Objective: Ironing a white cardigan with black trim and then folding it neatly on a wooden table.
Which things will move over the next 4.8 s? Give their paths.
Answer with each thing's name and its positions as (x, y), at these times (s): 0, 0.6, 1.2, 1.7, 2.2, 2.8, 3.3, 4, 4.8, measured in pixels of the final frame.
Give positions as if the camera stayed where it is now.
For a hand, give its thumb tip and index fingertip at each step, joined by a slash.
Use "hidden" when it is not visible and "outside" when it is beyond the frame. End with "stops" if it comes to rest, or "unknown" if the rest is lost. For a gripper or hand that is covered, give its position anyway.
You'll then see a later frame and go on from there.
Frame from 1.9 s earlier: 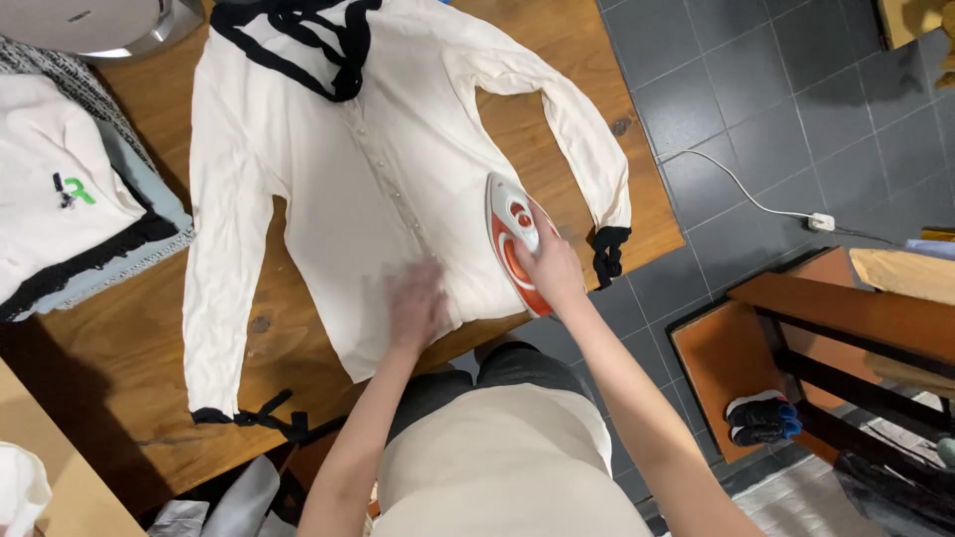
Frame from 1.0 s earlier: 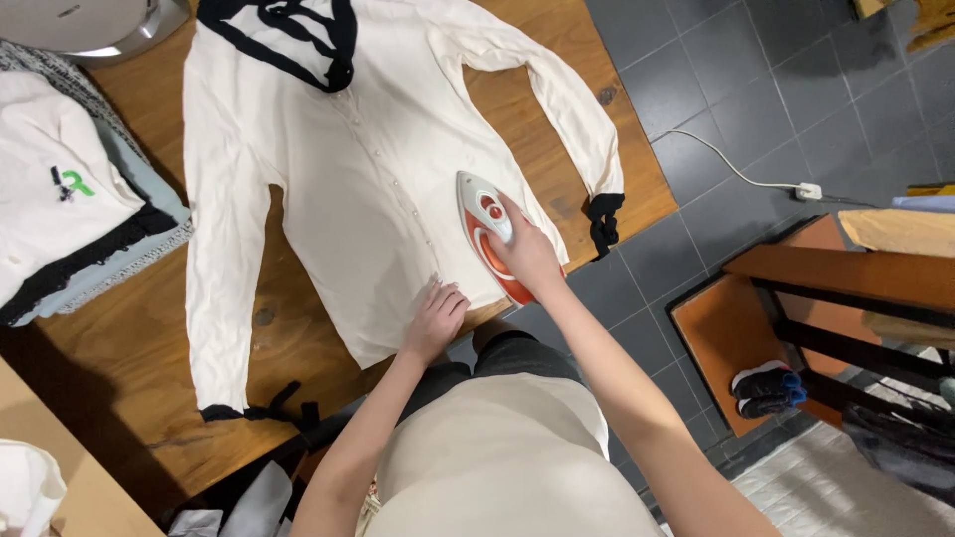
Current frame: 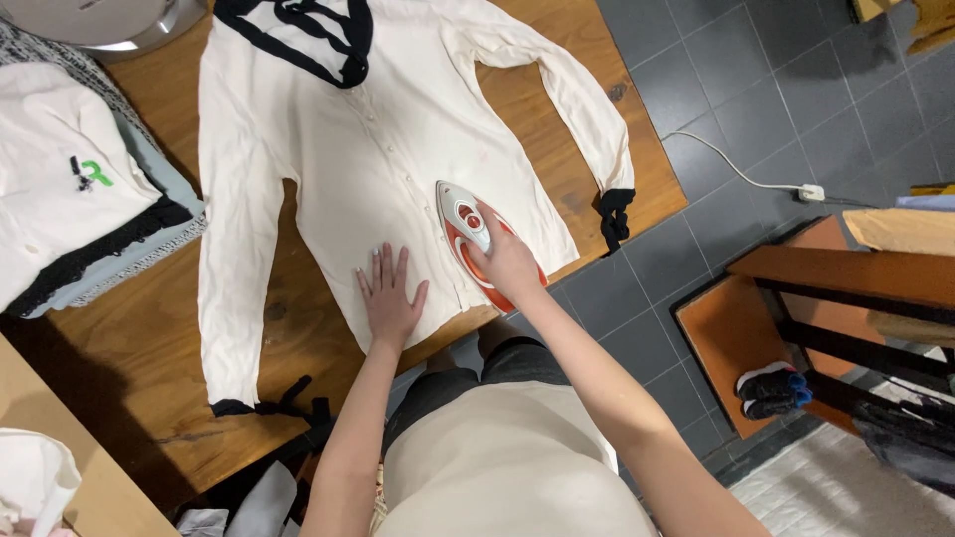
white and orange steam iron: (476, 242) (524, 244) (512, 259) (490, 247) (511, 244) (565, 257) (564, 296) (394, 296) (393, 312)
white cardigan with black trim: (397, 164) (397, 164) (397, 164) (397, 164) (397, 164) (397, 164) (404, 172) (374, 192) (382, 185)
left hand: (427, 281)/(405, 247) (428, 279)/(406, 245) (427, 281)/(407, 248) (429, 282)/(407, 249) (428, 283)/(406, 249) (477, 299)/(469, 290) (492, 317)/(490, 303) (359, 344)/(341, 339) (363, 357)/(362, 359)
right hand: (464, 245)/(473, 202) (519, 245)/(527, 207) (500, 260)/(510, 219) (482, 254)/(488, 213) (498, 245)/(511, 204) (549, 257)/(570, 222) (560, 294)/(580, 260) (387, 303)/(390, 254) (387, 318)/(391, 270)

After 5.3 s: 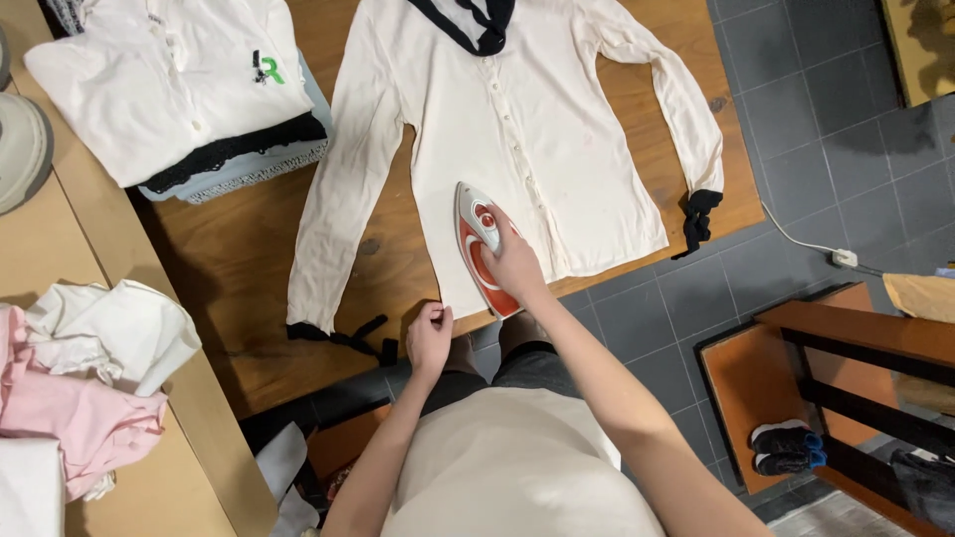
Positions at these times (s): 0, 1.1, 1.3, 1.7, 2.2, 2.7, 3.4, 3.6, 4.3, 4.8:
white and orange steam iron: (483, 246) (464, 272) (491, 258) (483, 262) (617, 253) (885, 94) outside outside outside outside
white cardigan with black trim: (515, 139) (513, 136) (513, 136) (513, 136) (513, 136) (519, 134) (492, 141) (479, 157) (485, 152) (507, 138)
left hand: (447, 308)/(443, 310) (417, 318)/(401, 291) (418, 322)/(402, 292) (417, 321)/(403, 293) (457, 277)/(459, 266) (561, 191)/(528, 178) (496, 241)/(479, 241) (482, 254)/(466, 259) (545, 243)/(541, 227) (601, 164)/(593, 147)
right hand: (479, 252)/(485, 207) (458, 281)/(459, 235) (483, 258)/(492, 213) (472, 263)/(481, 218) (617, 261)/(640, 224) (873, 105)/(927, 78) outside outside outside outside

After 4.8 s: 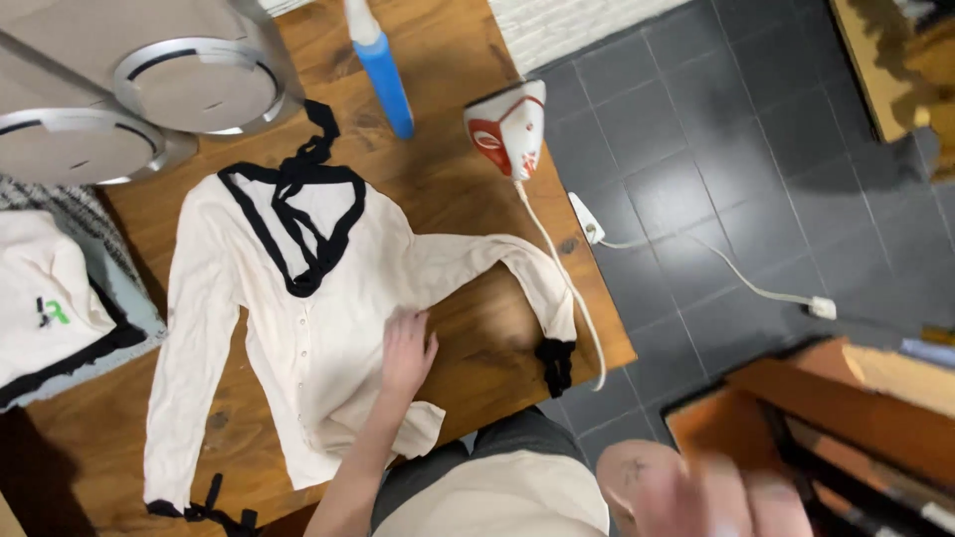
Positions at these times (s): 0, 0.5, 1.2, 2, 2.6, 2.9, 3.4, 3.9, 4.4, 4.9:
white and orange steam iron: (507, 130) (507, 130) (507, 130) (507, 130) (507, 130) (507, 130) (507, 130) (502, 123) (421, 317) (394, 296)
left hand: (433, 332)/(426, 313) (413, 275)/(405, 250) (410, 382)/(399, 337) (396, 323)/(391, 294) (366, 234)/(329, 200) (368, 241)/(364, 217) (382, 269)/(360, 237) (373, 333)/(368, 311) (378, 315)/(378, 297) (370, 321)/(374, 302)
right hand: (564, 237)/(604, 200) (553, 367)/(580, 335) (533, 356)/(577, 335) (602, 406)/(604, 407) (574, 404)/(580, 400) (573, 403)/(586, 395) (542, 241)/(574, 215) (489, 159)/(505, 151) (409, 322)/(403, 282) (382, 297)/(380, 260)

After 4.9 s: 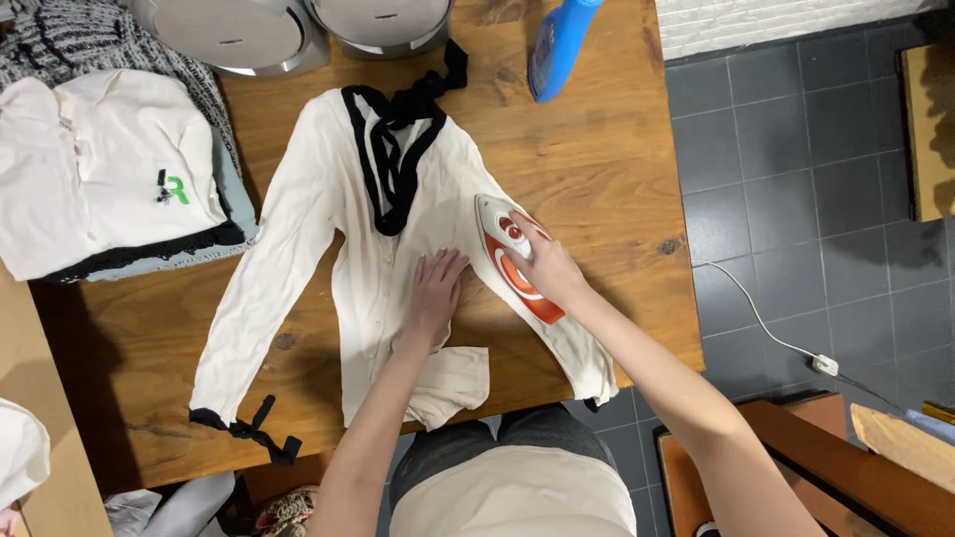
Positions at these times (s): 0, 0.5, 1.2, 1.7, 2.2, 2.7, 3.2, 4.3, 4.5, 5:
white and orange steam iron: (516, 255) (508, 237) (498, 223) (499, 222) (522, 285) (517, 281) (506, 237) (500, 230) (513, 259) (647, 288)
left hand: (460, 276)/(469, 259) (453, 281)/(466, 258) (450, 281)/(464, 258) (451, 282)/(464, 258) (446, 282)/(456, 262) (443, 283)/(445, 258) (443, 286)/(444, 260) (441, 288)/(443, 260) (440, 288)/(443, 261) (467, 270)/(458, 247)
right hand: (507, 253)/(509, 216) (499, 227)/(505, 190) (484, 210)/(495, 173) (486, 211)/(497, 172) (507, 285)/(499, 244) (500, 284)/(493, 244) (494, 227)/(497, 188) (490, 223)/(495, 182) (498, 250)/(498, 209) (626, 306)/(657, 256)

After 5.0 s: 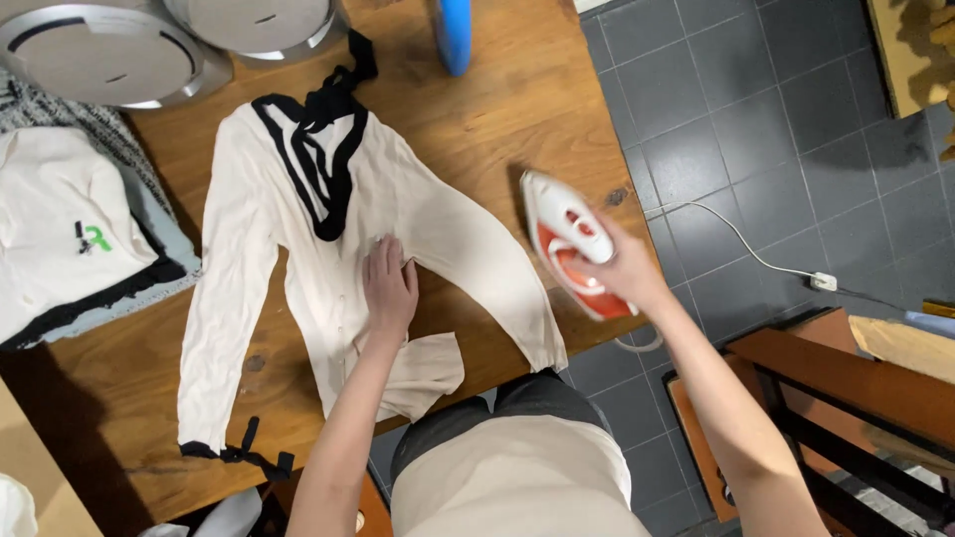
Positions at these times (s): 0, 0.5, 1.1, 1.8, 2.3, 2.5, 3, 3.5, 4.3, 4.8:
white and orange steam iron: (576, 246) (614, 74) (594, 141) (597, 143) (597, 143) (597, 143) (597, 143) (595, 112) (480, 233) (533, 271)
left hand: (411, 261)/(398, 239) (437, 247)/(424, 223) (454, 208)/(430, 177) (440, 171)/(409, 131) (417, 152)/(380, 117) (457, 184)/(425, 147) (472, 210)/(441, 173) (433, 243)/(415, 217) (404, 224)/(383, 197) (403, 224)/(382, 197)
right hand: (559, 268)/(584, 211) (605, 103)/(652, 60) (572, 161)/(630, 144) (537, 350)/(559, 342) (581, 315)/(591, 311) (589, 318)/(598, 311) (602, 252)/(630, 242) (584, 162)/(604, 153) (457, 242)/(445, 201) (515, 280)/(508, 239)

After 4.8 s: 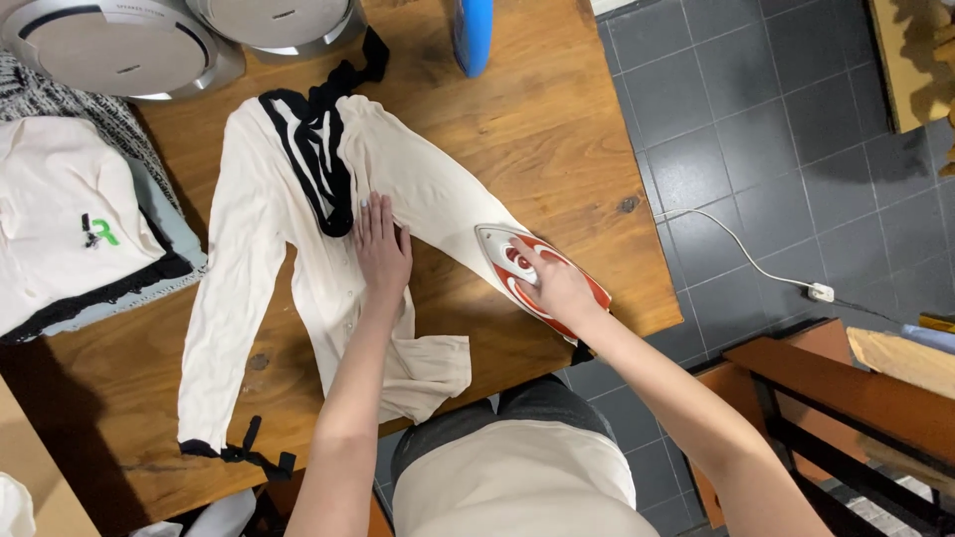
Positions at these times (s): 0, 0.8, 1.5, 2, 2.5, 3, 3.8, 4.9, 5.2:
white and orange steam iron: (537, 276) (519, 248) (576, 301) (584, 301) (561, 285) (509, 248) (573, 297) (615, 56) (584, 51)
left hand: (407, 224)/(386, 196) (405, 226)/(382, 198) (405, 226)/(384, 197) (405, 226)/(384, 197) (406, 225)/(382, 197) (402, 225)/(381, 197) (402, 228)/(383, 199) (429, 289)/(401, 264) (417, 314)/(383, 293)
right hand: (519, 285)/(513, 243) (501, 254)/(496, 210) (564, 312)/(557, 271) (570, 311)/(568, 269) (544, 297)/(535, 254) (492, 259)/(479, 217) (556, 309)/(550, 265) (612, 74)/(666, 31) (579, 71)/(633, 34)

